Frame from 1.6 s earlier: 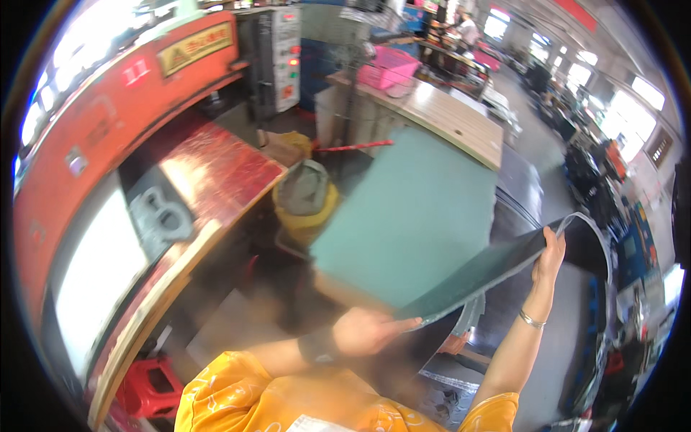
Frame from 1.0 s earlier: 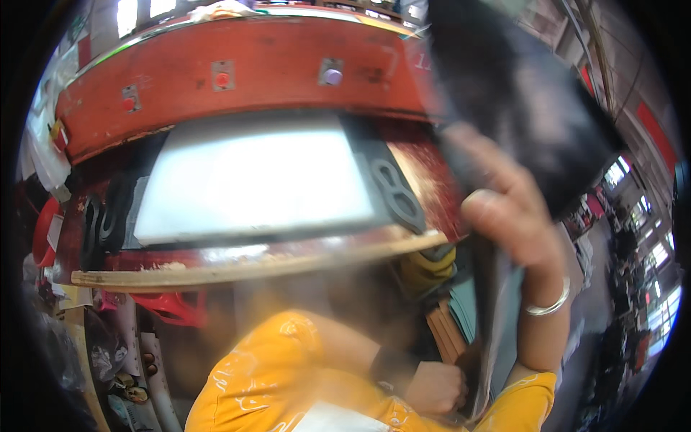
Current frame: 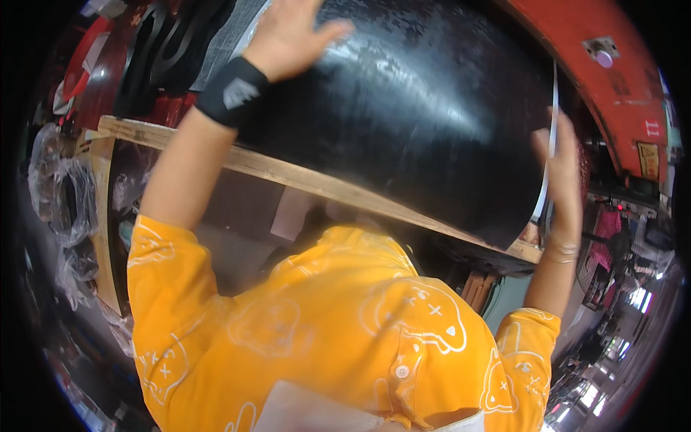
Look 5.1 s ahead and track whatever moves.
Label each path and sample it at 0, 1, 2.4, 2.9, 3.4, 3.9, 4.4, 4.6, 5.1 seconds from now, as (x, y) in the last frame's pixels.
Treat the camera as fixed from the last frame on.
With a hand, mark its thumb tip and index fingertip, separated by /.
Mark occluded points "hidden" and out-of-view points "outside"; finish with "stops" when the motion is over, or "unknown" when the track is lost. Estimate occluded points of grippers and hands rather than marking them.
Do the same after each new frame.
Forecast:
large black rubber sheet: (405, 119) (460, 75) (393, 1) stops
grey sole-shaped cutting die: hidden (562, 173) outside outside outside stops
red sliding press table with wooden rail: (324, 173) (324, 173) (324, 173) (324, 173) (324, 173) (356, 87) (371, 32) (374, 27) (362, 19)
left hand: (341, 32)/outside (368, 71)/(373, 31) (272, 93)/(277, 74) (272, 84)/(274, 65) (269, 69)/(270, 50) (328, 51)/(324, 45) (348, 3)/(343, 4) (347, 3)/(342, 5) (341, 17)/(335, 21)
right hand: (537, 130)/(551, 105) (550, 187)/(566, 180) (362, 62)/(370, 18) (296, 39)/(307, 5) (353, 41)/(377, 10) (571, 37)/(595, 53) (564, 54)/(575, 59) (444, 50)/(445, 36) (423, 58)/(425, 51)

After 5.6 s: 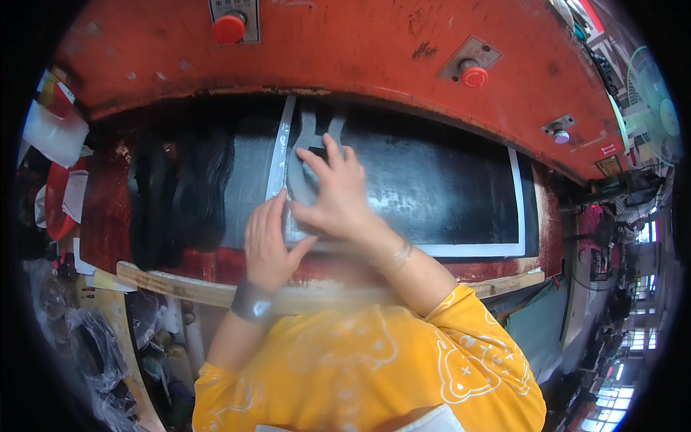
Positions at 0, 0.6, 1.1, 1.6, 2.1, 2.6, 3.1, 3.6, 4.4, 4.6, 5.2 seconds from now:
grey sole-shaped cutting die: (317, 146) (383, 159) (376, 130) (376, 130) (376, 130) (385, 157) (432, 162) (444, 133) (444, 133) (444, 133) (461, 170)
red sliding press table with wooden rail: (340, 265) (340, 265) (379, 201) (382, 167) (375, 190) (375, 269) (375, 269) (393, 205) (409, 175) (403, 189) (410, 265)
left hand: (308, 234)/(286, 193) (311, 246)/(300, 215) (355, 227)/(358, 218) (359, 183)/(351, 184) (356, 203)/(345, 206) (340, 254)/(342, 243) (342, 262)/(344, 251) (369, 227)/(370, 223) (368, 183)/(358, 188) (365, 199)/(356, 204) (370, 266)/(381, 231)
right hand: (302, 203)/(308, 149) (362, 214)/(370, 171) (565, 119)/(576, 136) (424, 204)/(423, 189) (420, 225)/(419, 211) (377, 208)/(378, 160) (410, 211)/(416, 173) (562, 115)/(578, 130) (438, 213)/(439, 197) (441, 222)/(439, 216) (438, 215)/(444, 173)

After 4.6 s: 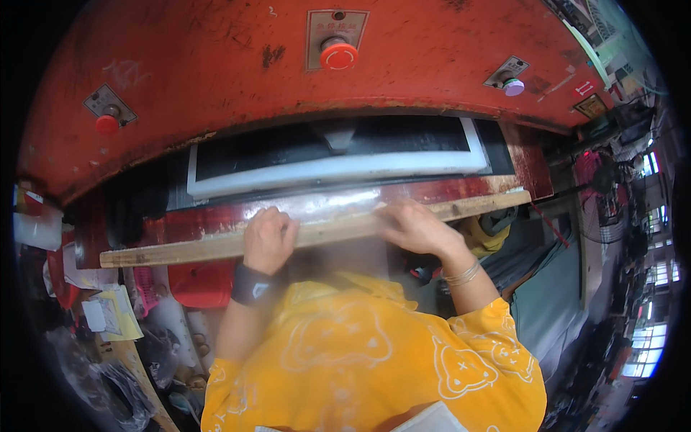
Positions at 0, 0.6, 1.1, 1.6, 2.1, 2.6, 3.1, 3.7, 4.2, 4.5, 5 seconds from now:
grey sole-shaped cutting die: (338, 136) (367, 173) (392, 154) (393, 126) (393, 126) (393, 126) (397, 154) (435, 169) stops
red sliding press table with wooden rail: (324, 205) (338, 291) (338, 291) (339, 197) (366, 176) (359, 197) (363, 284) (363, 284) (351, 255) (362, 231) (365, 225)
left hand: (294, 223)/(288, 229) (311, 291)/(310, 256) (302, 275)/(301, 245) (320, 230)/(318, 225) (306, 197)/(299, 197) (311, 219)/(303, 224) (315, 277)/(320, 240) (311, 300)/(313, 282) (314, 295)/(309, 294) (308, 281)/(298, 283) (306, 275)/(294, 278)
right hand: (385, 227)/(384, 219) (370, 225)/(367, 175) (388, 196)/(393, 153) (512, 68)/(537, 78) (372, 202)/(375, 192) (388, 209)/(386, 202) (394, 201)/(399, 157) (470, 170)/(486, 148) (528, 145)/(557, 146) (430, 247)/(432, 241) (421, 270)/(425, 256)

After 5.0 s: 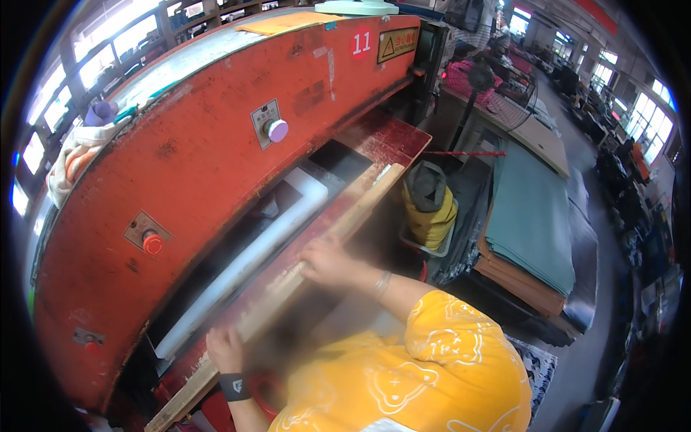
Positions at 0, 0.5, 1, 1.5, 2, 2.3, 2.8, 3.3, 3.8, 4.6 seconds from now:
large black rubber sheet: (221, 254) (221, 254) (221, 254) (295, 290) (299, 310) (296, 306) (290, 312) (283, 303) (273, 313) (275, 318)
grey sole-shaped cutting die: (268, 207) (284, 230) (359, 185) (366, 191) stops
red sliding press table with wooden rail: (275, 275) (343, 315) (352, 347) stops
bunch of black sole-shaped cutouts: hidden hidden hidden (329, 250) (308, 243) (230, 267) (198, 241) (303, 332) (288, 369) (260, 392)
left hand: (231, 329)/(229, 336) (282, 365)/(270, 355) (296, 376)/(268, 345) (318, 374)/(303, 342) (312, 240)/(317, 232) (254, 274)/(249, 244) (183, 253)/(184, 244) (290, 331)/(293, 310) (280, 386)/(286, 362) (258, 407)/(259, 387)
right hand: (304, 272)/(304, 260) (295, 263)/(285, 226) (366, 211)/(360, 186) (400, 273)/(389, 281) (389, 267)/(381, 272) (374, 294)/(365, 298) (365, 298)/(352, 305) (338, 330)/(323, 335) (310, 366)/(296, 370) (287, 394)/(273, 401)

